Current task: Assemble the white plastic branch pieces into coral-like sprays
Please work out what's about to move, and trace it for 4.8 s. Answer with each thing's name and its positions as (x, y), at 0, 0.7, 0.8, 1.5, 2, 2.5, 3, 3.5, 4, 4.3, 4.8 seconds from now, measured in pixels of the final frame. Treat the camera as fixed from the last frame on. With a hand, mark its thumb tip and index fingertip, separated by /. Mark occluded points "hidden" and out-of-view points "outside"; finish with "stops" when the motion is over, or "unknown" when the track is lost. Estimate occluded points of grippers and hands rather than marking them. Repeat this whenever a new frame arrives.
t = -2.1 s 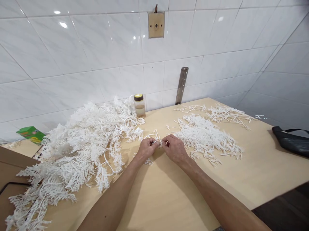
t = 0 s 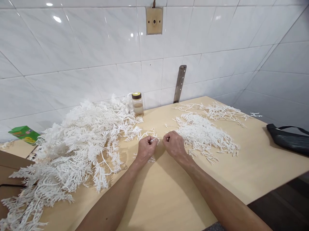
right hand: (167, 138)/(166, 141) (161, 138)/(160, 139) (161, 139)/(160, 139) (161, 139)/(160, 140) (176, 132)/(176, 133) (159, 139)/(158, 140) (160, 142)/(159, 144) (161, 140)/(160, 141) (159, 139)/(158, 139) (158, 140)/(159, 143) (157, 141)/(158, 144)

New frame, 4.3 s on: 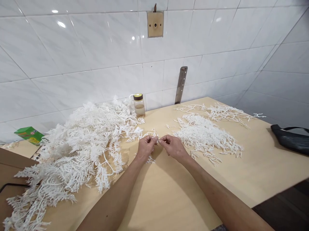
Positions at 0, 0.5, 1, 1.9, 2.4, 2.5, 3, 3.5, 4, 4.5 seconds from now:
sparse white plastic branch stem: (153, 136) (152, 137) (151, 136) (152, 136) (150, 136) (150, 136) (153, 136) (163, 139) (174, 137) (161, 133)
left hand: (158, 136)/(155, 143) (159, 137)/(156, 143) (155, 135)/(153, 142) (157, 136)/(155, 142) (156, 136)/(154, 142) (156, 135)/(154, 142) (165, 141)/(166, 144) (181, 159)/(182, 162) (148, 129)/(151, 130) (152, 130)/(154, 132)
right hand: (160, 141)/(160, 144) (158, 141)/(159, 144) (158, 144)/(157, 146) (157, 144)/(157, 144) (156, 148)/(154, 151) (158, 146)/(157, 148) (169, 139)/(168, 138) (162, 143)/(161, 145) (170, 139)/(167, 144) (171, 132)/(166, 131)

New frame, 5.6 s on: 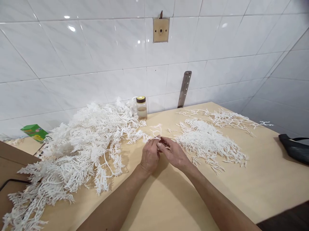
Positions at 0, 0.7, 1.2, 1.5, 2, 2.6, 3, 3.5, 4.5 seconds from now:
sparse white plastic branch stem: (155, 135) (161, 136) (165, 139) (164, 137) (171, 129) hidden hidden hidden hidden
leafy white plastic branch sprig: (136, 133) (136, 133) (136, 133) (136, 133) (136, 133) (136, 133) (132, 133) (143, 140) (140, 139)
left hand: (158, 143)/(162, 141) (161, 144)/(165, 142) (164, 148)/(168, 139) (158, 143)/(160, 138) (142, 132)/(144, 135) (148, 141)/(151, 140) (138, 143)/(140, 140) (150, 149)/(153, 145) (148, 150)/(152, 148)
right hand: (158, 144)/(156, 140) (162, 141)/(161, 146) (165, 138)/(164, 142) (163, 140)/(162, 141) (172, 132)/(171, 133) (179, 125)/(179, 124) (157, 141)/(156, 140) (159, 143)/(158, 142) (158, 145)/(157, 146)

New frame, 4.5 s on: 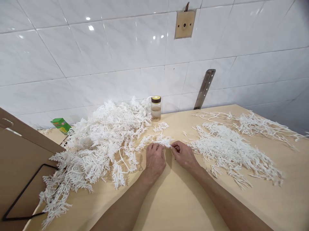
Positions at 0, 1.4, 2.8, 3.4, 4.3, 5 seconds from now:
leafy white plastic branch sprig: (157, 141) (158, 145) (167, 146) (174, 149) (170, 153) (168, 152)
left hand: (161, 151)/(166, 149) (156, 148)/(162, 145) (145, 141)/(148, 140) (168, 145)/(168, 148) (169, 145)/(163, 147) (166, 144)/(163, 146)
right hand: (172, 147)/(172, 148) (167, 157)/(166, 158) (182, 142)/(179, 143) (177, 142)/(176, 143) (177, 139)/(175, 145) (173, 144)/(174, 148)

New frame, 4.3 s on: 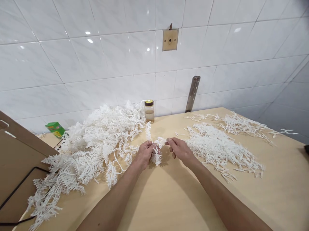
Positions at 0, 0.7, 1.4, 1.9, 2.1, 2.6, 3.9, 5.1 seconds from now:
right hand: (168, 138)/(167, 144) (164, 143)/(165, 147) (170, 139)/(169, 141) (165, 144)/(166, 148) (165, 144)/(166, 149) (166, 145)/(166, 148) (166, 146)/(163, 148) (174, 142)/(171, 141)

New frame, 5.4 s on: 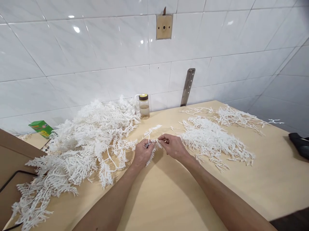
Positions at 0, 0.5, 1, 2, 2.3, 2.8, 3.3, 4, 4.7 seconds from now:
left hand: (154, 143)/(155, 145) (155, 142)/(153, 147) (153, 142)/(151, 148) (154, 142)/(152, 150) (153, 142)/(151, 150) (154, 143)/(151, 150) (151, 142)/(147, 150) (152, 143)/(152, 147) (153, 145)/(155, 150)
right hand: (161, 141)/(158, 141) (159, 141)/(157, 143) (163, 142)/(161, 143) (160, 141)/(158, 143) (160, 143)/(160, 146) (162, 143)/(161, 146) (175, 136)/(175, 137) (173, 136)/(172, 136) (157, 143)/(155, 144)

